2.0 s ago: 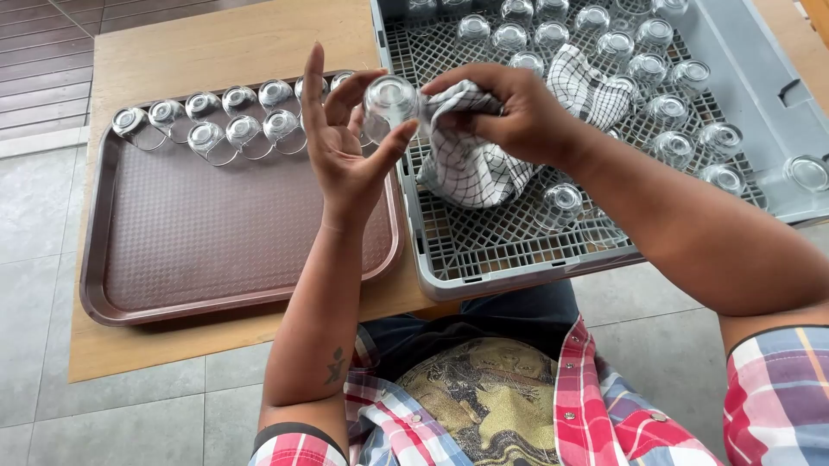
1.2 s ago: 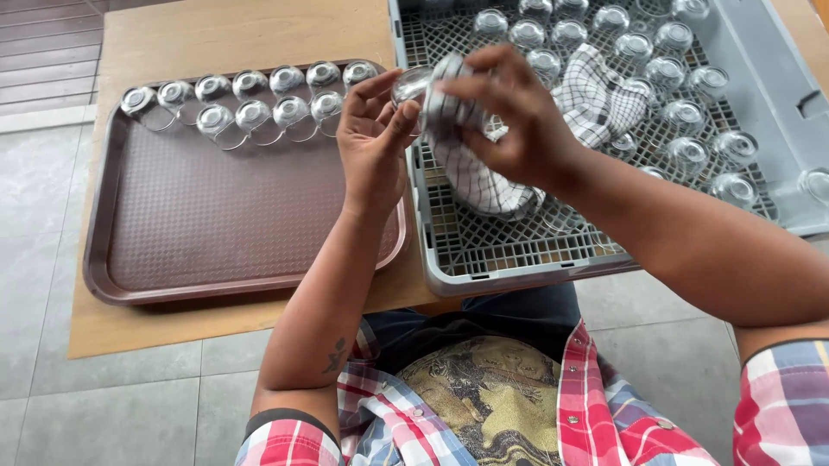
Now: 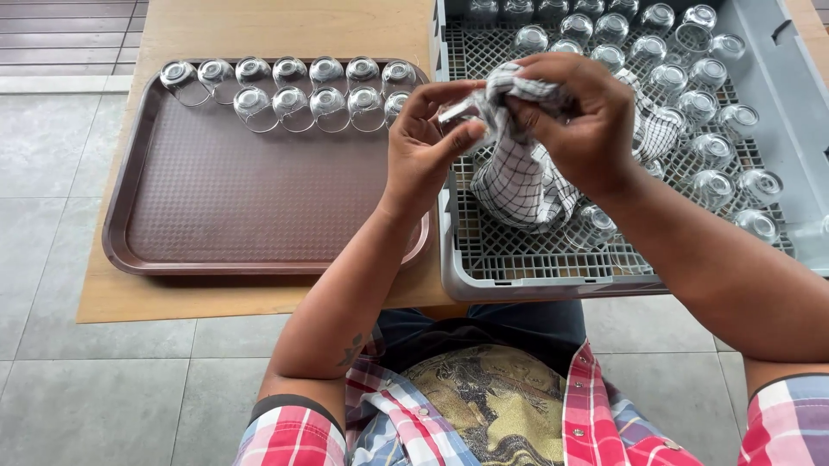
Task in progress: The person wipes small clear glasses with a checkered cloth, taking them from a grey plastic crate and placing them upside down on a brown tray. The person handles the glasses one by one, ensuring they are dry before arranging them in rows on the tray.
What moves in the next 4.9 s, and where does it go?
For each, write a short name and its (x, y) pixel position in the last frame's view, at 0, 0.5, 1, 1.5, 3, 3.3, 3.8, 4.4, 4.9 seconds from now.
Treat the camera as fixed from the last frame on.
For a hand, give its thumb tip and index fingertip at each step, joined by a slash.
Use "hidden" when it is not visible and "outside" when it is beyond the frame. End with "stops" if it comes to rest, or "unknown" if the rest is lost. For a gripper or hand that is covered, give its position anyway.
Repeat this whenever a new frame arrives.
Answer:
small clear glass: (466, 110) (455, 121) (458, 124) hidden (440, 121) (448, 129) (464, 142) (424, 118) hidden
white checkered cloth: (521, 162) (500, 179) (493, 188) (507, 177) (502, 184) (506, 181) (512, 186) (480, 160) (482, 153)
left hand: (481, 128)/(469, 91) (410, 90)/(462, 82) (417, 91)/(466, 84) (467, 117)/(480, 103) (374, 111)/(432, 86) (459, 115)/(465, 112) (445, 110)/(451, 110) (360, 103)/(400, 90) (440, 125)/(446, 109)
right hand: (510, 99)/(521, 77) (480, 159)/(474, 138) (481, 171)/(468, 157) (491, 126)/(493, 102) (469, 161)/(476, 143) (490, 129)/(494, 113) (492, 122)/(491, 109) (473, 158)/(462, 143) (480, 152)/(477, 109)

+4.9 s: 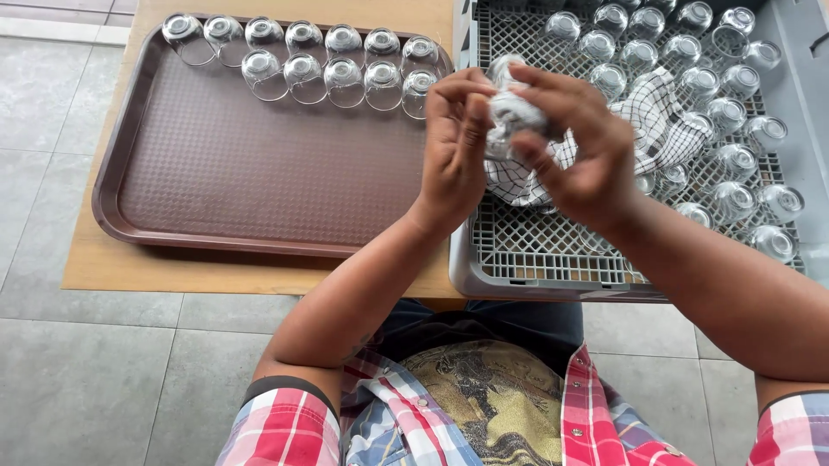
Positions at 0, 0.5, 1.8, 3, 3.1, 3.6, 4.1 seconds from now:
white checkered cloth: (518, 142) (510, 117) (534, 144) (554, 156) (556, 154) (553, 146) (554, 141)
left hand: (477, 108)/(484, 91) (440, 89)/(483, 85) (482, 144)/(501, 119) (527, 148)/(540, 96) (523, 146)/(530, 86) (522, 153)/(516, 84) (516, 131)/(520, 82)
right hand: (517, 142)/(518, 94) (492, 154)/(482, 130) (498, 184)/(494, 109) (556, 114)/(531, 113) (564, 116)/(537, 94) (535, 163)/(540, 78) (524, 161)/(541, 63)

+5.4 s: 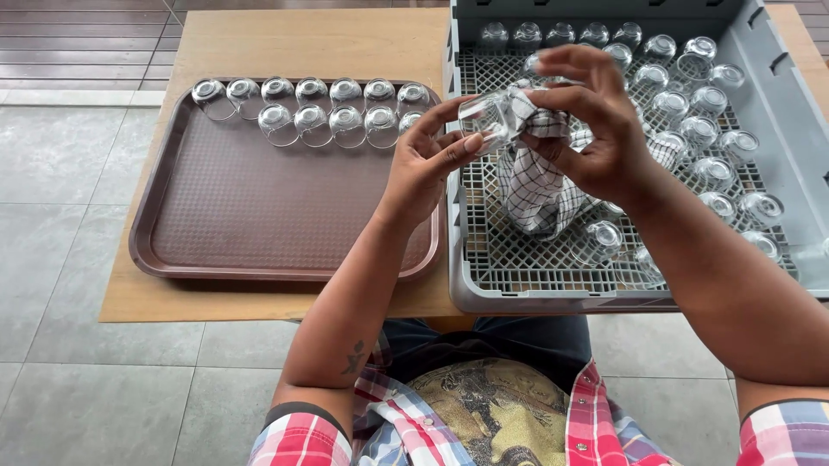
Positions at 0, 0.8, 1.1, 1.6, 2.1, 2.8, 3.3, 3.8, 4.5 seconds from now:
small clear glass: (488, 120) (484, 122) (487, 124) (492, 128) (491, 125) (500, 132) (501, 138) (482, 117) (484, 121)
white checkered cloth: (539, 175) (543, 181) (546, 177) (553, 174) (562, 172) (554, 179) (551, 181) (540, 179) (534, 167)
left hand: (477, 143)/(472, 99) (470, 136)/(470, 93) (472, 141)/(476, 97) (476, 145)/(476, 96) (475, 143)/(475, 92) (489, 161)/(482, 107) (482, 159)/(486, 108) (470, 148)/(454, 108) (482, 152)/(463, 109)
right hand: (525, 141)/(530, 101) (523, 156)/(521, 119) (539, 144)/(535, 107) (539, 136)/(543, 103) (553, 126)/(560, 93) (546, 132)/(549, 102) (543, 131)/(537, 103) (535, 140)/(528, 112) (541, 132)/(526, 91)

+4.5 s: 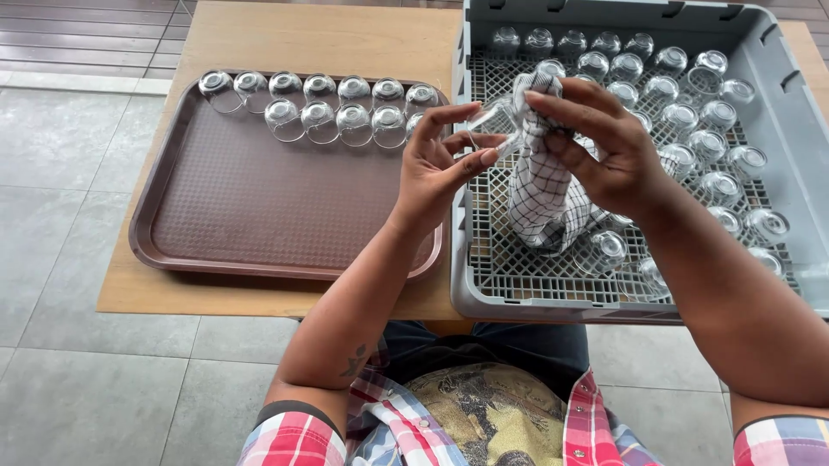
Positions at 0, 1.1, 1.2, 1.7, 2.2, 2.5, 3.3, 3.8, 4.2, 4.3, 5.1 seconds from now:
small clear glass: (496, 127) (514, 149) (515, 146) (505, 129) (486, 127) (483, 119) (529, 149) (512, 156) hidden hidden hidden
white checkered cloth: (544, 175) (547, 191) (548, 197) (533, 181) (525, 190) (526, 177) (541, 198) (537, 198) (542, 202) (544, 200) (535, 177)
left hand: (493, 158)/(476, 114) (521, 185)/(517, 140) (520, 179)/(509, 128) (499, 168)/(481, 114) (490, 147)/(466, 103) (487, 145)/(458, 101) (516, 185)/(518, 138) (515, 183)/(515, 136) (523, 192)/(522, 147) (524, 191)/(522, 146) (499, 177)/(495, 126)
right hand: (552, 141)/(540, 99) (548, 123)/(520, 95) (532, 140)/(510, 103) (543, 142)/(513, 102) (506, 178)/(494, 105) (513, 162)/(508, 107) (521, 172)/(517, 122) (515, 171)/(509, 110) (528, 139)/(516, 147) (532, 138)/(522, 146) (580, 142)/(544, 81)

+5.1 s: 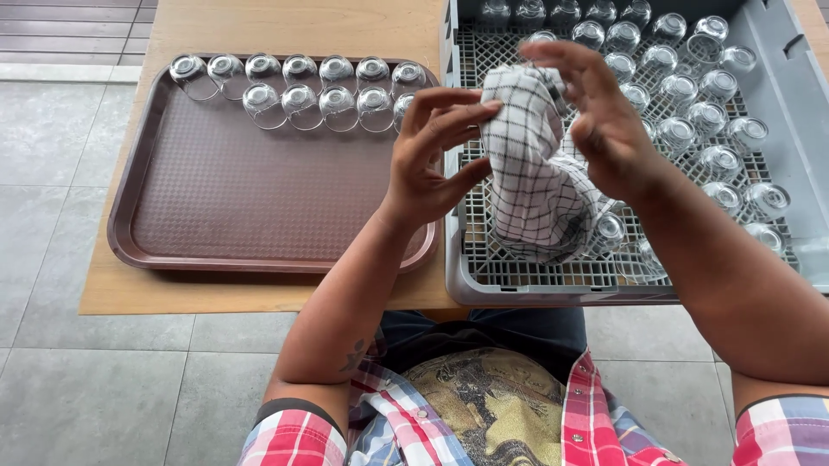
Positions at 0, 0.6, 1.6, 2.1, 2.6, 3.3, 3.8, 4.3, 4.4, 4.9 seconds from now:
white checkered cloth: (531, 162) (529, 152) (526, 149) (506, 159) (523, 173) (521, 177) (501, 149) (531, 185) (535, 187) (528, 188)
left hand: (493, 163)/(487, 108) (499, 159)/(498, 113) (486, 147)/(486, 109) (467, 147)/(468, 89) (481, 171)/(506, 117) (510, 207)/(478, 79) (463, 140)/(458, 94) (516, 177)/(504, 103) (516, 184)/(514, 115) (517, 175)/(525, 132)
right hand: (579, 123)/(538, 56) (505, 187)/(509, 70) (510, 173)/(500, 153) (556, 120)/(538, 51) (601, 78)/(584, 63) (576, 86)/(561, 75) (555, 92)/(519, 68) (551, 99)/(487, 143) (547, 86)/(506, 101) (525, 87)/(503, 103)

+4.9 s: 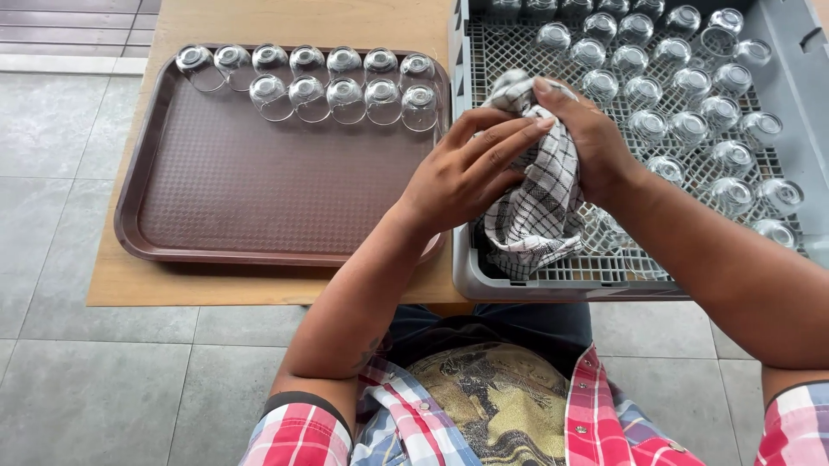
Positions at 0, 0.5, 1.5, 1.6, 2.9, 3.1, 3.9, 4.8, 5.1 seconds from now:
small clear glass: hidden hidden (520, 142) (519, 145) (511, 143) (530, 149) (528, 151) (534, 154) (546, 145)
white checkered cloth: (539, 184) (548, 188) (538, 179) (542, 183) (534, 184) (536, 194) (535, 200) (543, 201) (555, 194)
left hand: (528, 171)/(538, 127) (526, 174)/(539, 129) (520, 174)/(518, 113) (527, 174)/(522, 115) (514, 171)/(522, 120) (534, 178)/(540, 136) (525, 173)/(533, 128) (525, 169)/(546, 158) (528, 166)/(530, 152)
right hand: (538, 82)/(514, 97) (559, 127)/(545, 161) (526, 192)/(511, 96) (533, 198)/(514, 103) (554, 121)/(507, 81) (551, 79)/(503, 118) (540, 96)/(524, 119) (542, 97)/(531, 127) (564, 74)/(584, 129)

